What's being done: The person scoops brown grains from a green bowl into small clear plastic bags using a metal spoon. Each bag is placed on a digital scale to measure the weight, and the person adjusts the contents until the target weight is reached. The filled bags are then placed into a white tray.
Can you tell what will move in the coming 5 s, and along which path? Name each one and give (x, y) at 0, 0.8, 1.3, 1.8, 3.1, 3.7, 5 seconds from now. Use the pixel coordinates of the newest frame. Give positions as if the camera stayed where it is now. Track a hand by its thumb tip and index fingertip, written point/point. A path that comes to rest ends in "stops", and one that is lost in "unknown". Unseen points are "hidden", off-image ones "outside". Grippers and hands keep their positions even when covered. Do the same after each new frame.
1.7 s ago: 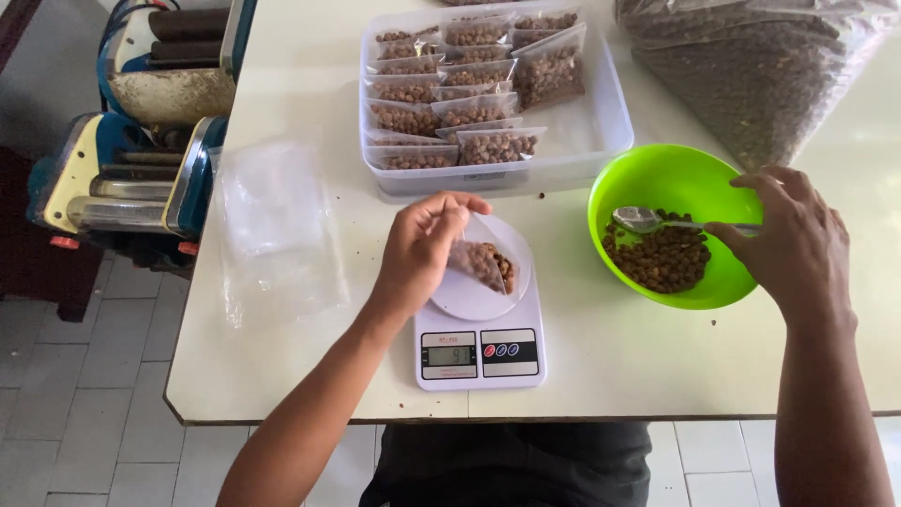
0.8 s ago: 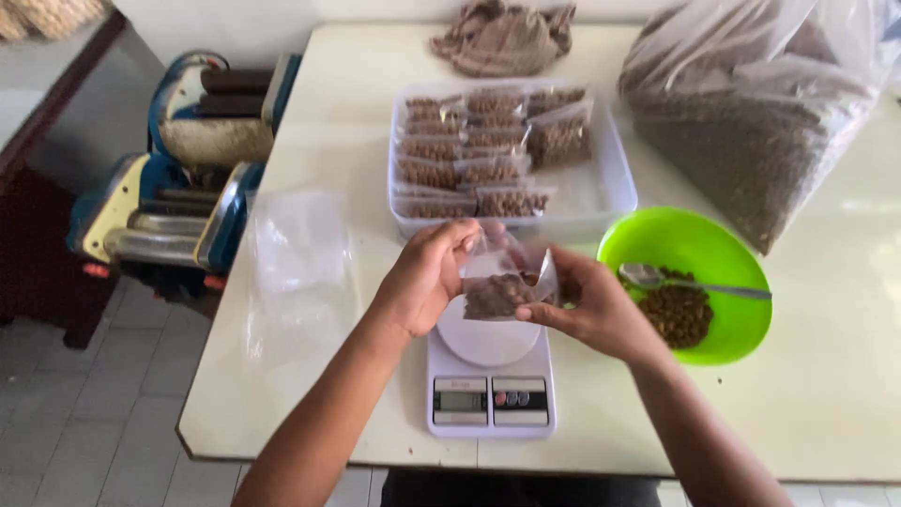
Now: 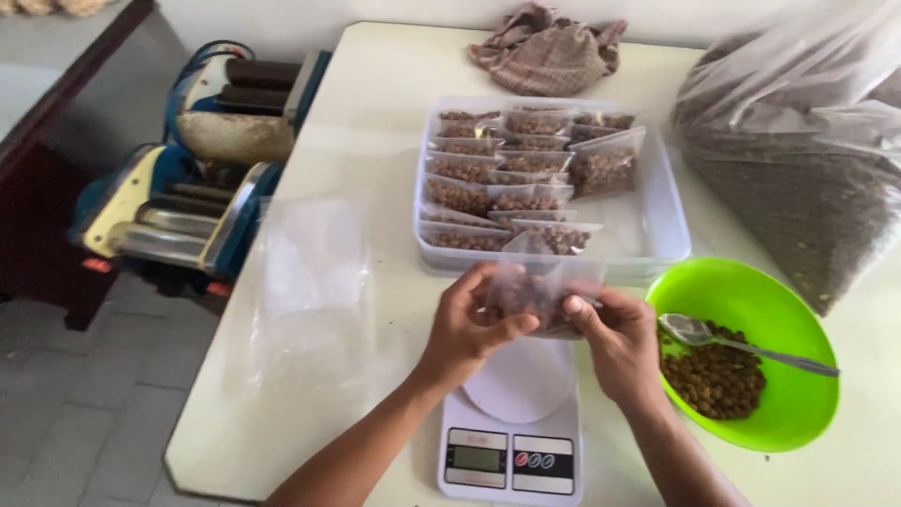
small clear bag of brown grains: (542, 293) (534, 297) (538, 296) (537, 291) (534, 303) (535, 310) (523, 304)
left hand: (542, 325)/(525, 275) (501, 278)/(501, 272) (492, 288)/(498, 286) (506, 293)/(497, 268) (529, 319)/(477, 239) (497, 293)/(469, 244) (535, 341)/(510, 270)
right hand: (569, 297)/(565, 287) (589, 286)/(581, 279) (587, 293)/(593, 286) (589, 296)/(600, 276) (559, 311)/(560, 290) (567, 310)/(571, 279) (555, 327)/(562, 277)

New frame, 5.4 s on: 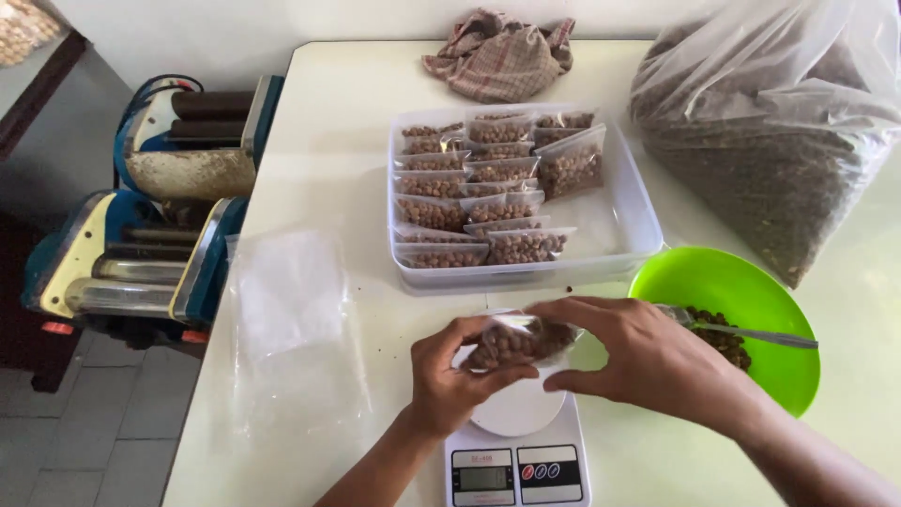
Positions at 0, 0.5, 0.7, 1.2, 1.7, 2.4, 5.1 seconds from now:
small clear bag of brown grains: (518, 342) (587, 196) (586, 166) (631, 172) (590, 180) (579, 178) (575, 195)
left hand: (532, 374)/(500, 325) (511, 321)/(464, 250) (540, 186)/(545, 160) (569, 157)/(572, 134) (557, 161)/(575, 135) (554, 174)/(572, 138) (374, 415)/(314, 367)
right hand: (545, 388)/(529, 315) (591, 228)/(584, 198) (603, 185)/(603, 153) (633, 195)/(638, 163) (597, 204)/(597, 179) (577, 204)/(589, 150) unknown

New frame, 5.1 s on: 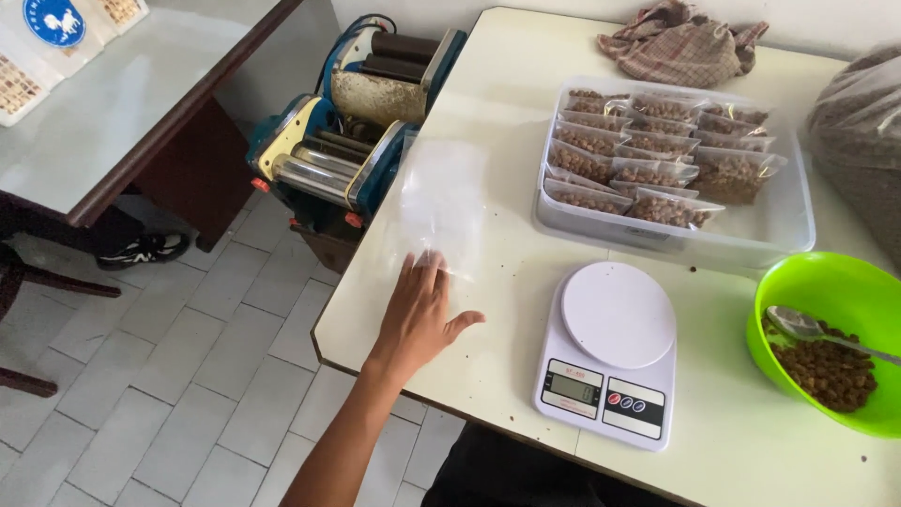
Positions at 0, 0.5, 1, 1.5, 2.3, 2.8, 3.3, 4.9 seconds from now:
empty clear plastic bag: (429, 253) (412, 295) (461, 256) (543, 265) (559, 288) (584, 287) (599, 312) (616, 207)
left hand: (487, 319)/(445, 268) (378, 322)/(380, 322) (416, 279)/(431, 288) (484, 286)/(511, 302) (512, 288)/(536, 279) (518, 297)/(522, 291) (513, 313)/(529, 299) (596, 192)/(608, 175)

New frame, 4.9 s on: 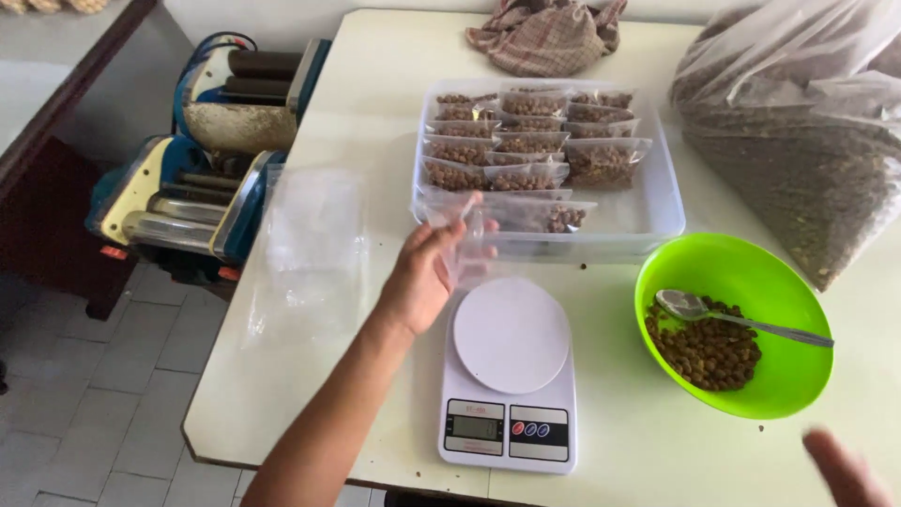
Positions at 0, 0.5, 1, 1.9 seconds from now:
empty clear plastic bag: (486, 232) (494, 200) (492, 212) (560, 235)
left hand: (458, 223)/(475, 196) (456, 185)/(475, 159) (434, 194)/(472, 174) (491, 265)/(491, 203)

